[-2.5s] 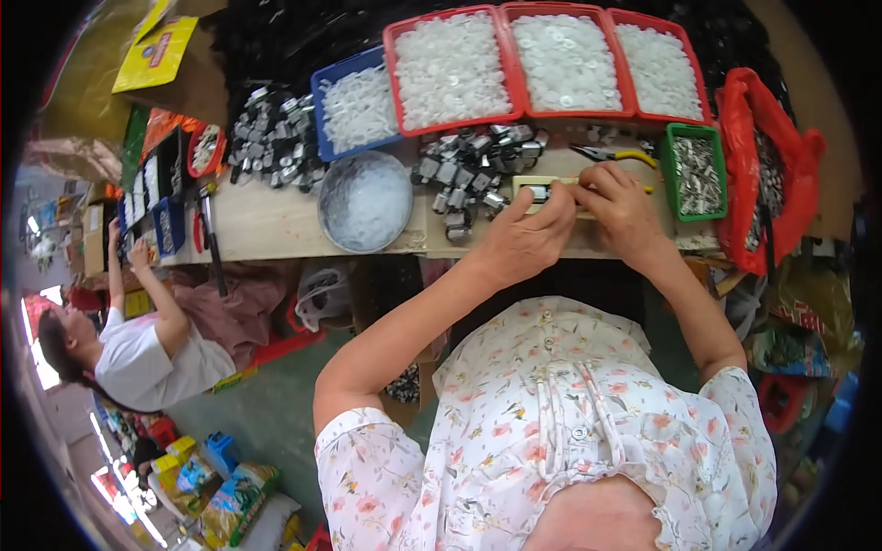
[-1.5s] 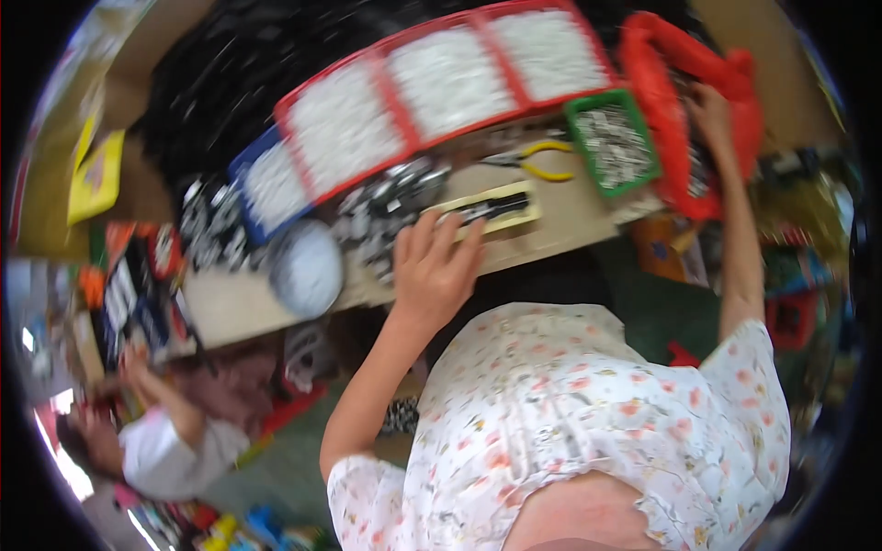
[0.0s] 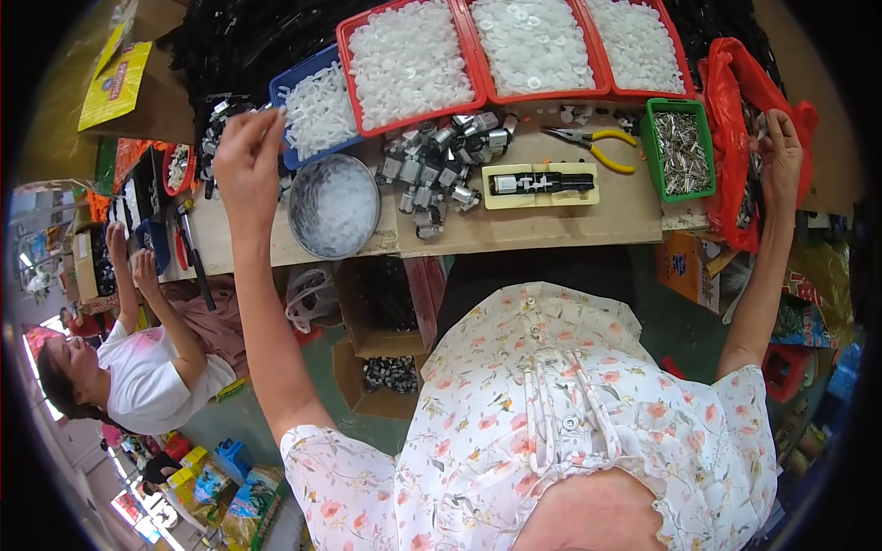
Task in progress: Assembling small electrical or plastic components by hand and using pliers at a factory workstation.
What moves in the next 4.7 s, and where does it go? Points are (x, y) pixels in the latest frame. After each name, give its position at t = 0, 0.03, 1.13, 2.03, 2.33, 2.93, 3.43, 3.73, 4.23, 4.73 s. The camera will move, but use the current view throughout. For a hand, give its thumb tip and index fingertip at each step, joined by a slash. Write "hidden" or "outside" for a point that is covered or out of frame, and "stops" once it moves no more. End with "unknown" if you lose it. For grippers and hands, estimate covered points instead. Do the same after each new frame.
small grey metal slider: (759, 131) (758, 130) (638, 135) (520, 199) (535, 191) (567, 183) (563, 182) (565, 182) (577, 186) (568, 182)
small white plastic link: (283, 112) (279, 122) (337, 171) (488, 197) (507, 188) (532, 182) hidden hidden hidden hidden
left hand: (279, 120)/(276, 111) (279, 133)/(276, 121) (337, 185)/(333, 173) (478, 203)/(477, 189) (496, 196)/(497, 184) (526, 192)/(526, 175) (543, 186)/(543, 174) (541, 186)/(546, 176) (539, 190)/(544, 180) (538, 190)/(536, 171)
right hand: (772, 119)/(764, 113) (769, 116)/(761, 109) (650, 146)/(643, 125) (538, 195)/(523, 190) (548, 209)/(543, 184) (600, 199)/(599, 173) (582, 201)/(580, 175) (581, 202)/(577, 175) (595, 198)/(594, 174) (667, 2)/outside

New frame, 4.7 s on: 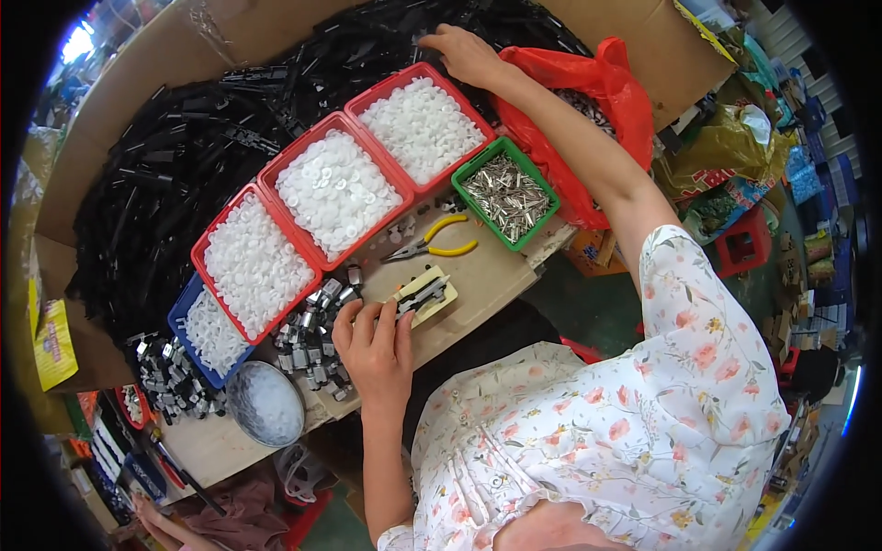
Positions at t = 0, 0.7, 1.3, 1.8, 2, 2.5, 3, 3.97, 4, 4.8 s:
long black plastic cover: (430, 48) (398, 239) (396, 323) (397, 317) (414, 306) (406, 314) stops
small hammer with black handle: (613, 181) (613, 181) (613, 181) (613, 181) (613, 181) (607, 160) (547, 194) (462, 293) (461, 295) (404, 311)
left hand: (404, 316)/(393, 303) (358, 296)/(342, 269) (349, 341)/(328, 322) (357, 344)/(344, 329) (406, 323)/(391, 308) (411, 317)/(396, 303) (401, 319)/(390, 301) (428, 328)/(414, 307) stops
right hand: (442, 54)/(430, 46) (450, 218)/(431, 194) (426, 311)/(411, 287) (421, 310)/(408, 289) (424, 311)/(409, 288) (591, 143)/(593, 129) (560, 208)/(550, 179) (486, 296)/(466, 275) (485, 295)/(464, 274) (436, 307)/(408, 284)

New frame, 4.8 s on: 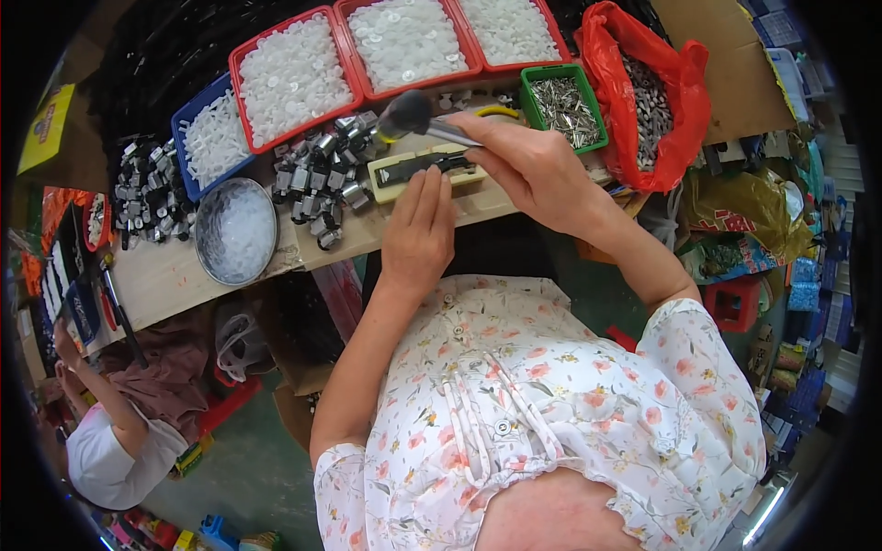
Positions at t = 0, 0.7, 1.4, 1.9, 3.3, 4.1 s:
black plastic housing with motor and gears: (423, 168) (423, 168) (423, 168) (418, 143) (429, 189) (402, 185)
long black plastic cover: (422, 165) (422, 165) (422, 165) (421, 139) (430, 188) (402, 186)
small hammer with black handle: (451, 132) (483, 175) (573, 129) (656, 119) (662, 146) (662, 146)
left hand: (442, 209)/(439, 179) (414, 203)/(416, 177) (427, 190)/(425, 168) (417, 162)/(417, 122) (355, 105)/(385, 146) (419, 184)/(412, 170)
right hand: (470, 165)/(451, 130) (503, 189)/(486, 157) (582, 146)/(583, 125) (651, 112)/(655, 97) (447, 234)/(445, 197) (502, 137)/(493, 129)

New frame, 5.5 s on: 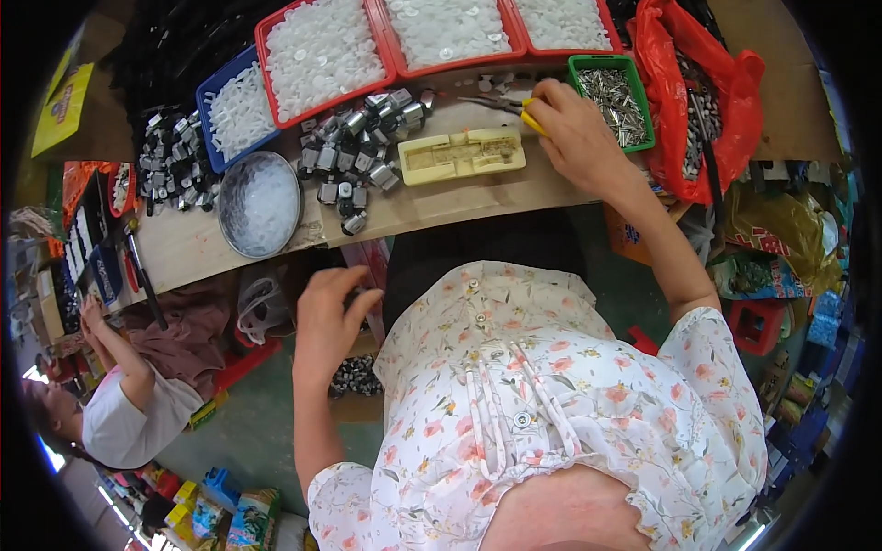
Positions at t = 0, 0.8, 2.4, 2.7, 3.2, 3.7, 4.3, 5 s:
small silver motor: (354, 223) (364, 185) (320, 255) (347, 224) (377, 207) (420, 199) (423, 162) (426, 161)
left hand: (380, 293)/(375, 277) (369, 219)/(364, 203) (320, 270)/(305, 249) (352, 239)/(336, 215) (380, 222)/(362, 196) (403, 198)/(402, 176) (395, 184)/(388, 166) (422, 191)/(420, 166)
right hand: (543, 138)/(532, 119) (497, 47)/(477, 24) (422, 18)/outside (506, 176)/(488, 161) (497, 169)/(478, 152) (434, 212)/(412, 178) (440, 174)/(435, 150) (486, 154)/(478, 125)

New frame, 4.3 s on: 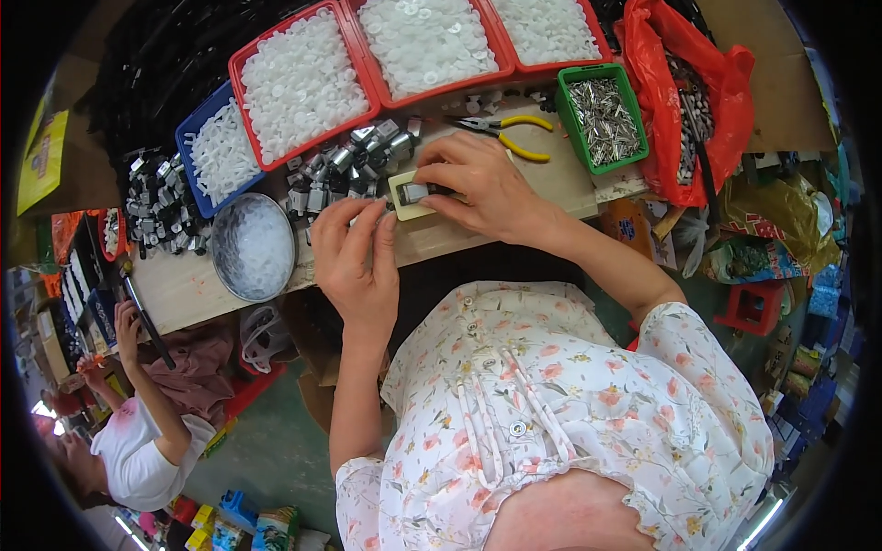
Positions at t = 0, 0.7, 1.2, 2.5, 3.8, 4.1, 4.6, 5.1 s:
black plastic housing half: (438, 189) (459, 179) (439, 186) stops
small white plastic gear: hidden hidden (339, 90) (427, 165) (445, 206) (445, 187) (426, 187) (429, 187)
thin metal pin: hidden hidden (606, 111) (439, 165) (446, 204) (445, 186) (431, 186) (431, 187)
left hand: (387, 220)/(379, 203) (415, 221)/(411, 197) (334, 94)/(332, 82) (404, 165)/(417, 161) (456, 222)/(436, 181) (433, 215)/(411, 181) (435, 219)/(432, 194) (433, 214)/(434, 194)
right hand: (432, 203)/(425, 179) (477, 180)/(468, 151) (613, 113)/(616, 104) (451, 167)/(446, 155) (460, 210)/(457, 197) (455, 190)/(452, 179) (446, 189)/(442, 176) (447, 185)/(439, 171)

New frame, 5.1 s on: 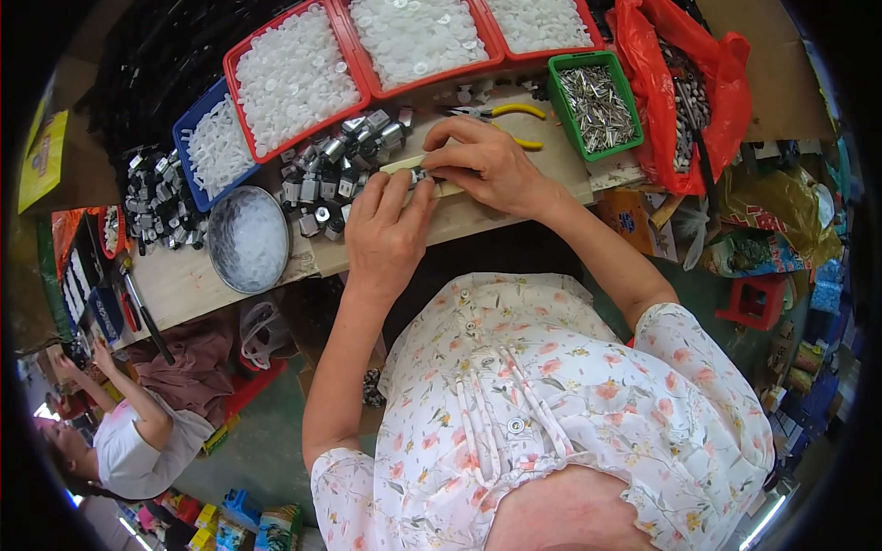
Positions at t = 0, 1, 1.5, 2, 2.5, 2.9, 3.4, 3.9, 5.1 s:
small white plastic gear: hidden hidden hidden (473, 118) (441, 143) (442, 145) (455, 142) (450, 160) (430, 173)
thin metal pin: hidden hidden (599, 95) (520, 109) (448, 143) (447, 145) (459, 142) (454, 166) (434, 172)
left hand: (426, 203)/(427, 182) (426, 72)/(430, 65) (449, 105)/(444, 111) (471, 119)/(461, 123) (431, 143)/(431, 139) (431, 148)/(432, 145) (446, 149)/(445, 142) (445, 169)/(438, 156) (440, 208)/(434, 188)
right hand: (440, 173)/(431, 159) (608, 97)/(610, 90) (609, 103)/(609, 93) (539, 124)/(536, 112) (463, 154)/(459, 141) (461, 167)/(458, 152) (472, 161)/(471, 144) (466, 165)/(462, 149) (449, 181)/(450, 171)

